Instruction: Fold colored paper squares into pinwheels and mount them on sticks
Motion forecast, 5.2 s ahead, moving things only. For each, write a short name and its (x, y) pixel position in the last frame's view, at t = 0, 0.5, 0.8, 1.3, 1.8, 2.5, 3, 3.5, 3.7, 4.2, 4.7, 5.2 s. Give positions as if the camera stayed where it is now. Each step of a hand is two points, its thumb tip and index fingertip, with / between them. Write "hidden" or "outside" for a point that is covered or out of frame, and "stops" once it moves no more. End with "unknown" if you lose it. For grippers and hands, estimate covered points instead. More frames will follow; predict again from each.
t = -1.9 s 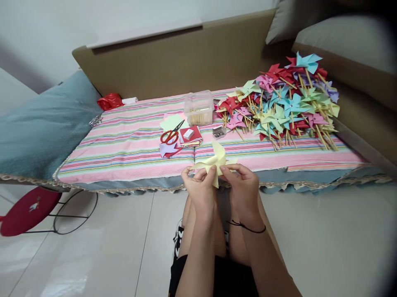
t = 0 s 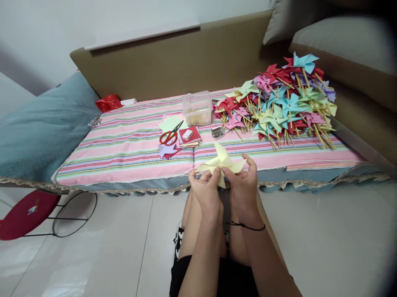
yellow paper pinwheel: (221, 165) (222, 166) (223, 175) (219, 177) (215, 176) (189, 167) (182, 165) (179, 166) (178, 166) (182, 165) (187, 164) (199, 166)
small metal pin: hidden hidden hidden hidden hidden hidden hidden hidden hidden (227, 146) (223, 143) (202, 170)
left hand: (220, 166)/(199, 169) (221, 168)/(199, 167) (221, 177)/(217, 172) (218, 178)/(203, 169) (214, 176)/(197, 167) (186, 165)/(171, 167) (179, 162)/(166, 166) (175, 164)/(163, 168) (174, 164)/(161, 169) (178, 163)/(165, 166) (185, 164)/(168, 165) (200, 168)/(179, 166)
right hand: (224, 166)/(242, 155) (225, 167)/(244, 154) (224, 176)/(235, 156) (218, 179)/(229, 156) (214, 177)/(228, 154) (221, 141)/(221, 143) (217, 135)/(215, 138) (216, 135)/(215, 138) (217, 133)/(216, 137) (228, 148)/(227, 149) (224, 145)/(223, 145) (206, 170)/(204, 171)

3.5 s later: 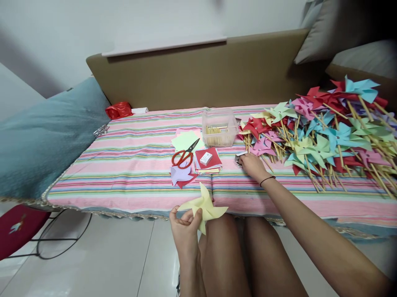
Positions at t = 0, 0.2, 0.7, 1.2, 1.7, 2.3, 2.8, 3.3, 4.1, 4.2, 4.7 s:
yellow paper pinwheel: (203, 208) (203, 208) (210, 210) (223, 218) (254, 239) (268, 253) (270, 254) (273, 251) (280, 257) (279, 257) (282, 262)
small metal pin: hidden hidden (259, 178) (266, 184) (260, 249) hidden hidden hidden hidden hidden hidden
left hand: (201, 206)/(181, 207) (199, 208)/(179, 208) (208, 210)/(186, 207) (223, 220)/(194, 214) (256, 245)/(218, 230) (273, 262)/(227, 241) (277, 263)/(229, 242) (278, 264)/(233, 244) (281, 266)/(234, 243) stops
right hand: (242, 160)/(240, 163) (244, 159)/(242, 162) (261, 181)/(257, 181) (270, 188)/(265, 185) (265, 248)/(266, 254) (279, 263)/(283, 275) (281, 262)/(285, 274) (279, 259)/(278, 257) (286, 270)/(300, 233) (287, 272)/(302, 220) (295, 276)/(306, 216)

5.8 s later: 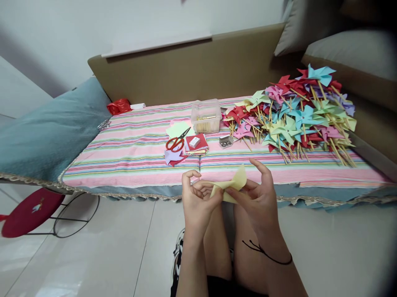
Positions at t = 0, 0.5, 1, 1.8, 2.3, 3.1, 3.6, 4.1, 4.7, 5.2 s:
yellow paper pinwheel: (225, 186) (226, 187) (225, 191) (201, 193) (191, 183) hidden hidden (181, 171) (216, 190) (217, 208)
wooden stick: hidden hidden hidden hidden hidden hidden hidden (202, 99) (227, 183) (226, 199)
left hand: (222, 188)/(200, 178) (224, 187)/(205, 175) (226, 192)/(205, 178) (199, 195)/(181, 181) (188, 180)/(176, 172) unknown
right hand: (229, 188)/(248, 160) (230, 189)/(243, 163) (229, 189)/(242, 163) (251, 190)/(260, 168) (238, 163)/(240, 158) (197, 121)/(199, 121) (199, 121)/(201, 122) (203, 100)/(201, 106) (236, 194)/(229, 199) (236, 212)/(229, 207)

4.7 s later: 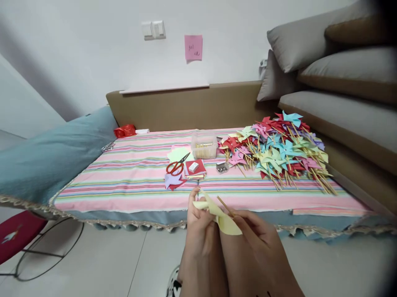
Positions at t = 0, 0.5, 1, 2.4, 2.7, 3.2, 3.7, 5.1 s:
yellow paper pinwheel: (218, 214) (219, 231) (218, 236) (221, 232) (221, 237) (220, 243) (219, 248) (222, 239)
wooden stick: (227, 208) (226, 224) (227, 227) (229, 226) (230, 227) (230, 234) (229, 238) (270, 219)
left hand: (218, 211)/(198, 188) (218, 222)/(199, 193) (216, 224)/(198, 194) (220, 222)/(201, 195) (219, 223)/(201, 196) (213, 222)/(204, 203) (205, 224)/(203, 206) (216, 234)/(202, 209)
right hand: (235, 219)/(229, 224) (236, 236)/(229, 231) (235, 235)/(229, 230) (239, 236)/(233, 224) (241, 240)/(234, 228) (243, 247)/(235, 235) (243, 252)/(233, 239) (263, 224)/(257, 219)

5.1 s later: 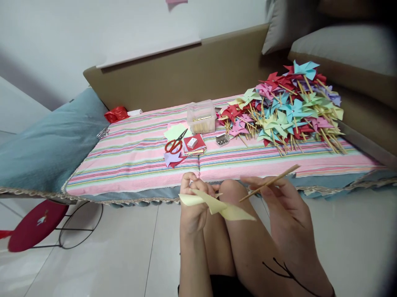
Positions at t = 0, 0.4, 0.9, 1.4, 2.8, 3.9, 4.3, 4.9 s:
yellow paper pinwheel: (216, 207) (209, 207) (219, 206) (218, 204) (221, 205) (222, 206) (224, 207) (226, 206)
wooden stick: (269, 182) (269, 198) (237, 190) (237, 191) (234, 195) (239, 194) (239, 194) (236, 195)
left hand: (209, 203)/(195, 181) (203, 197)/(192, 180) (214, 196)/(200, 180) (213, 195)/(199, 179) (215, 195)/(200, 180) (214, 193)/(200, 180) (213, 193)/(201, 176) (209, 193)/(202, 177)
right hand: (262, 188)/(255, 184) (268, 190)/(258, 188) (242, 196)/(233, 189) (242, 197)/(235, 195) (239, 200)/(232, 197) (240, 205)/(236, 198) (245, 204)/(243, 200) (249, 207)/(243, 201)

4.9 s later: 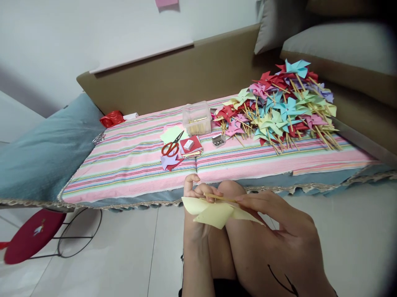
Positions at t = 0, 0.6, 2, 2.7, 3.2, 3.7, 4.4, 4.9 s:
yellow paper pinwheel: (220, 212) (220, 211) (220, 215) (219, 212) (219, 213) (219, 212) (221, 214) (227, 227)
wooden stick: (230, 200) (230, 200) (229, 203) (229, 203) (228, 202) (228, 202) (229, 202) (231, 211)
left hand: (203, 199)/(197, 182) (204, 206)/(195, 177) (203, 197)/(194, 173) (200, 197)/(193, 172) (206, 204)/(197, 173) (210, 203)/(197, 174) (214, 202)/(197, 182) (214, 219)/(218, 216)

